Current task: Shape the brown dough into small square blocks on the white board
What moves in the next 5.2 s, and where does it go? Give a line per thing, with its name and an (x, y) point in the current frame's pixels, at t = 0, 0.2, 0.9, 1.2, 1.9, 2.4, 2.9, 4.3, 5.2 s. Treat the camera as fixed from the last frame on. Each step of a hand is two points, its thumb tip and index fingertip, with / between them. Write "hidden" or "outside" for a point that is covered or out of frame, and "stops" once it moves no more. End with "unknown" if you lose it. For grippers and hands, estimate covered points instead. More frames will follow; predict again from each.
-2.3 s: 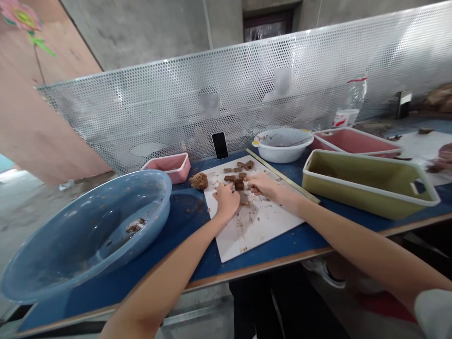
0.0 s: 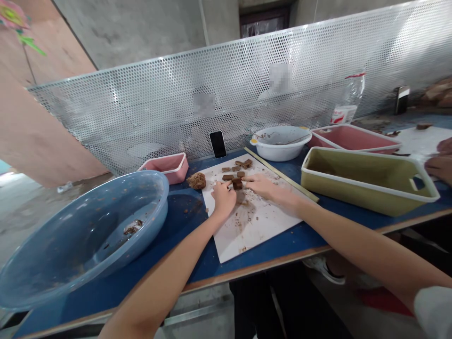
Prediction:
left hand: (229, 191)/(234, 182) (229, 191)/(234, 182) (229, 191)/(234, 182) (229, 191)/(233, 182) (230, 190)/(235, 182) (225, 188)/(230, 179) (225, 186)/(233, 177) (230, 187)/(230, 169) (230, 188)/(230, 170)

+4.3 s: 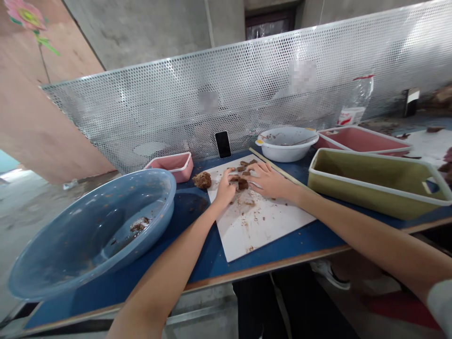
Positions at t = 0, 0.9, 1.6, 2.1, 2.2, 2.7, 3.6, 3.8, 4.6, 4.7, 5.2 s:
left hand: (235, 187)/(236, 169) (235, 187)/(236, 169) (235, 187)/(236, 170) (235, 188)/(237, 171) (235, 188)/(238, 172) (234, 188)/(238, 171) (235, 188)/(238, 172) (232, 183)/(236, 168) (234, 182)/(244, 169) stops

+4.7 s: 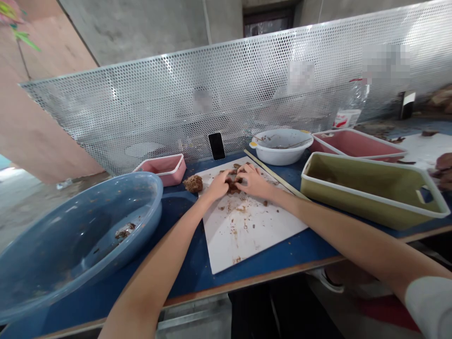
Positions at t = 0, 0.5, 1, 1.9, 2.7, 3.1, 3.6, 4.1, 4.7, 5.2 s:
right hand: (235, 183)/(236, 184) (236, 183)/(235, 184) (236, 184)/(236, 185) (236, 183)/(236, 185) (236, 184)/(236, 185) (235, 184)/(234, 185) (235, 185)/(234, 185) (236, 184)/(234, 185) (238, 180)/(237, 181) (235, 194)/(235, 185)

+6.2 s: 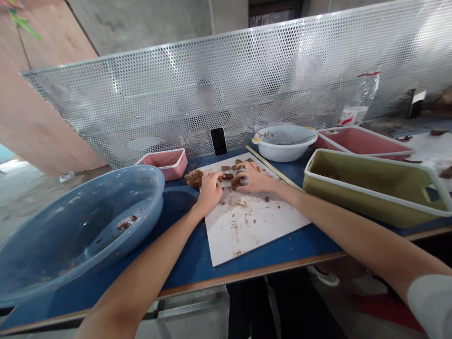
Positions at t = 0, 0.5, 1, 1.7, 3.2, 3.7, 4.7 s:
thick brown dough block: (236, 183) (236, 182) (236, 182) (241, 178) (252, 171) stops
right hand: (236, 190)/(237, 185) (235, 190)/(237, 186) (235, 190)/(238, 185) (238, 185)/(240, 178) (249, 177)/(252, 170) stops

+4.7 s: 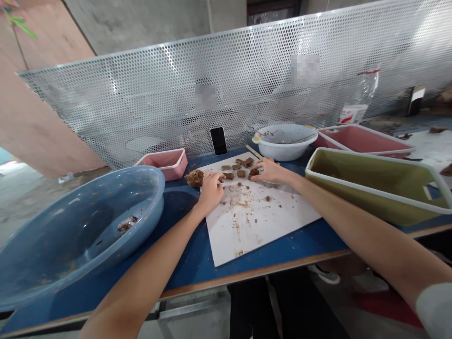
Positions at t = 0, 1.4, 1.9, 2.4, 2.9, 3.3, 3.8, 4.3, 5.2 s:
thick brown dough block: (254, 172) (255, 170) (253, 166) (255, 169) (262, 169) (263, 168) (256, 168) (254, 170) (250, 172)
left hand: (217, 186)/(226, 180) (217, 187)/(226, 181) (216, 187)/(226, 181) (217, 186)/(227, 182) (217, 187)/(227, 182) (218, 187)/(227, 182) (238, 186)/(240, 182) (241, 186)/(240, 187) (245, 180)/(240, 187)
right hand: (249, 178)/(250, 172) (248, 177)/(253, 175) (250, 166)/(248, 167) (256, 170)/(247, 170) (266, 171)/(252, 170) (268, 171)/(254, 171) (260, 169)/(250, 169) (257, 170)/(248, 170) (254, 173)/(244, 172)

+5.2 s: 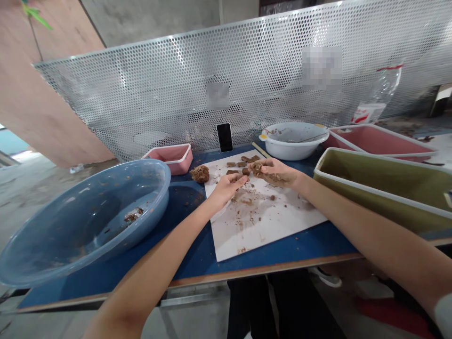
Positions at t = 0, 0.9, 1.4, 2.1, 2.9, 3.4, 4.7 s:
thick brown dough block: (256, 169) (253, 172) (252, 174) stops
short dark brown dough strip: (236, 179) (240, 180) (244, 182) (243, 185) (242, 186) (242, 186) (238, 182)
left hand: (251, 177)/(245, 185) (253, 181)/(246, 185) (254, 183)/(246, 187) (253, 186)/(245, 190) (253, 187)/(243, 192) (253, 187)/(242, 192) (248, 182)/(244, 188)
right hand: (260, 171)/(250, 169) (258, 173)/(249, 172) (256, 175)/(248, 175) (254, 180)/(249, 179) (252, 181)/(249, 180) (251, 181)/(249, 181) (252, 177)/(249, 179)

